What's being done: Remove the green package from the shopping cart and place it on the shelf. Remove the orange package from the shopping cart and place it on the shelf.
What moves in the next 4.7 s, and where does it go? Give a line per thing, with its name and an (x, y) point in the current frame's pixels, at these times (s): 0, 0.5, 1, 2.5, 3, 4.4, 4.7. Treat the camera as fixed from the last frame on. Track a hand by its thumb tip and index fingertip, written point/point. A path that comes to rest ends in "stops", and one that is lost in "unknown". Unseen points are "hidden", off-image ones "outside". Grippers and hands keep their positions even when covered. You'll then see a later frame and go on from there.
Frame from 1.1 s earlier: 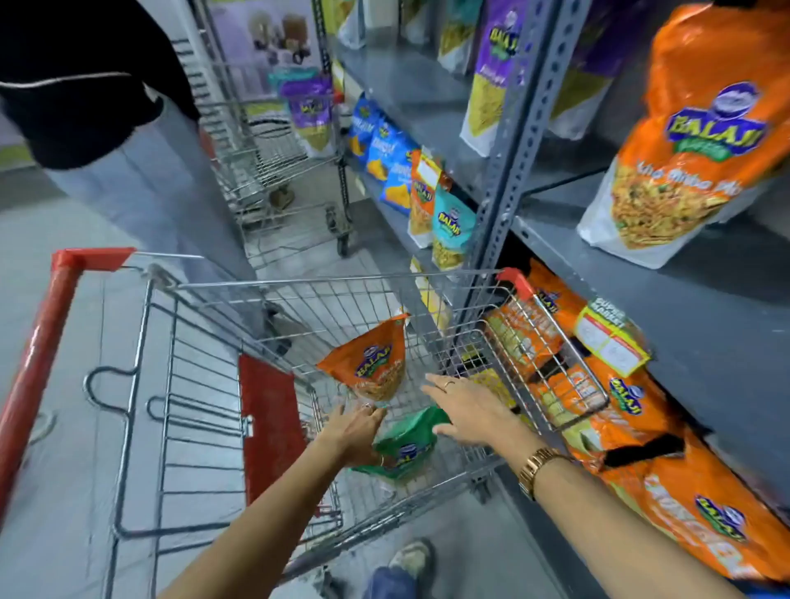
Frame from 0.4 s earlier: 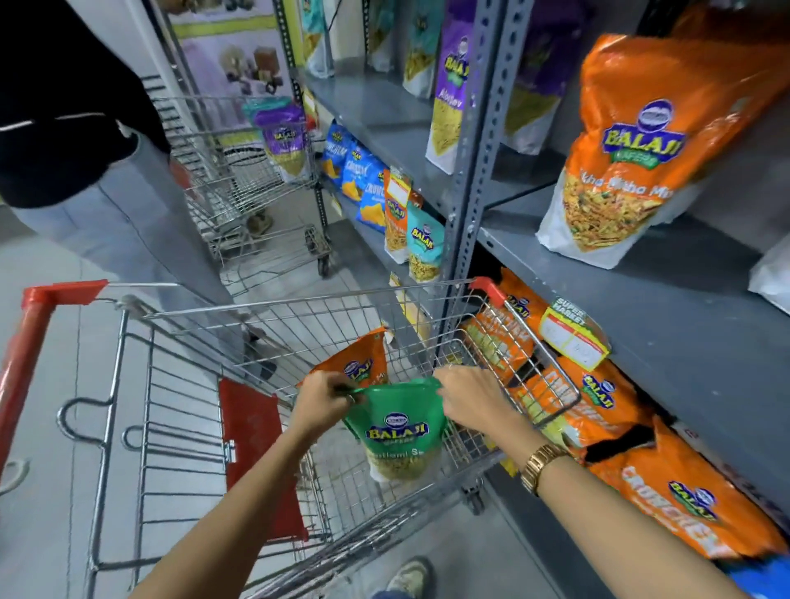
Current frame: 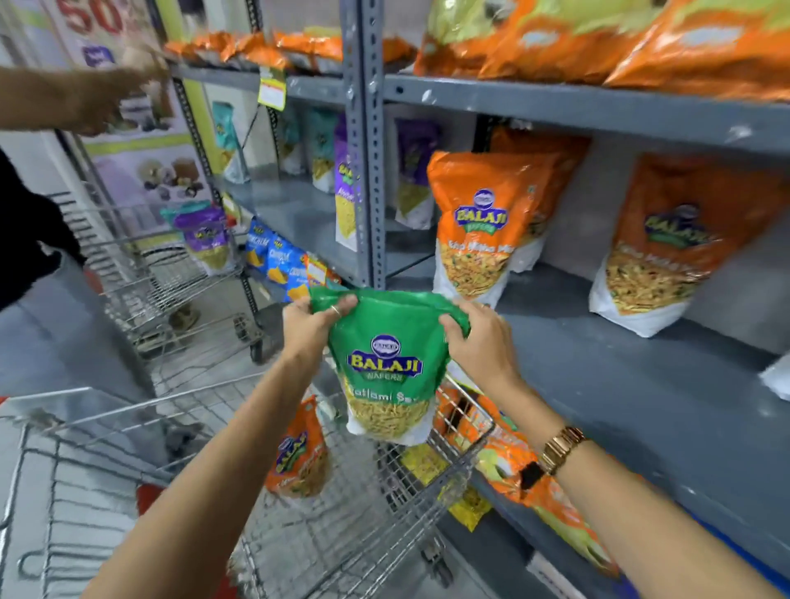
green Balaji Ratlami Sev pouch: (386, 364) (644, 327) outside hidden hidden outside outside
orange Balaji Tikha Mitha Mix pouch: (296, 455) (296, 455) (296, 455) (296, 455) (279, 442) (479, 252) (579, 272)
left hand: (360, 300)/(356, 296) (627, 231)/(622, 227) outside (330, 392)/(322, 385) (258, 460)/(253, 458) (482, 173)/(472, 161) (561, 179)/(536, 173)
right hand: (452, 310)/(456, 300) (789, 265)/outside outside (400, 371)/(398, 364) (311, 421)/(298, 390) (576, 196)/(576, 195) (672, 204)/(674, 199)

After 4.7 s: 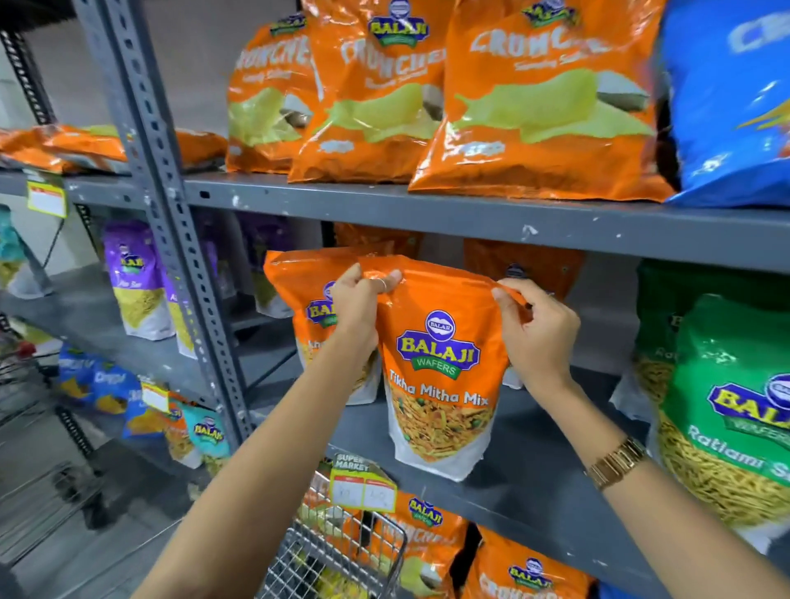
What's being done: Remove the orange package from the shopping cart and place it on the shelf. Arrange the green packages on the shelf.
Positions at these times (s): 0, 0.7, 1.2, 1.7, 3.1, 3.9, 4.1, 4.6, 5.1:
green Balaji Ratlami Sev pouch: (734, 420) (734, 420) (734, 420) (734, 420) (767, 425) (777, 426) (760, 421) (750, 410) (747, 411)
orange Balaji Tikha Mitha Mix pouch: (441, 364) (477, 352) (478, 354) (479, 354) (470, 349) (483, 353) stops
orange Balaji Tikha Mitha Mix pouch: (315, 315) (315, 315) (337, 319) (333, 316) (335, 324) stops
left hand: (401, 270)/(378, 263) (435, 295)/(422, 294) (386, 367)/(315, 342) (367, 375)/(312, 330) (484, 425)/(445, 367) outside/(688, 411) outside/(674, 425) (788, 520)/(674, 437) (785, 518)/(674, 438)
right hand: (501, 287)/(502, 282) (508, 353)/(524, 351) (461, 433)/(502, 396) (466, 427)/(500, 392) (674, 478)/(678, 464) outside outside outside outside

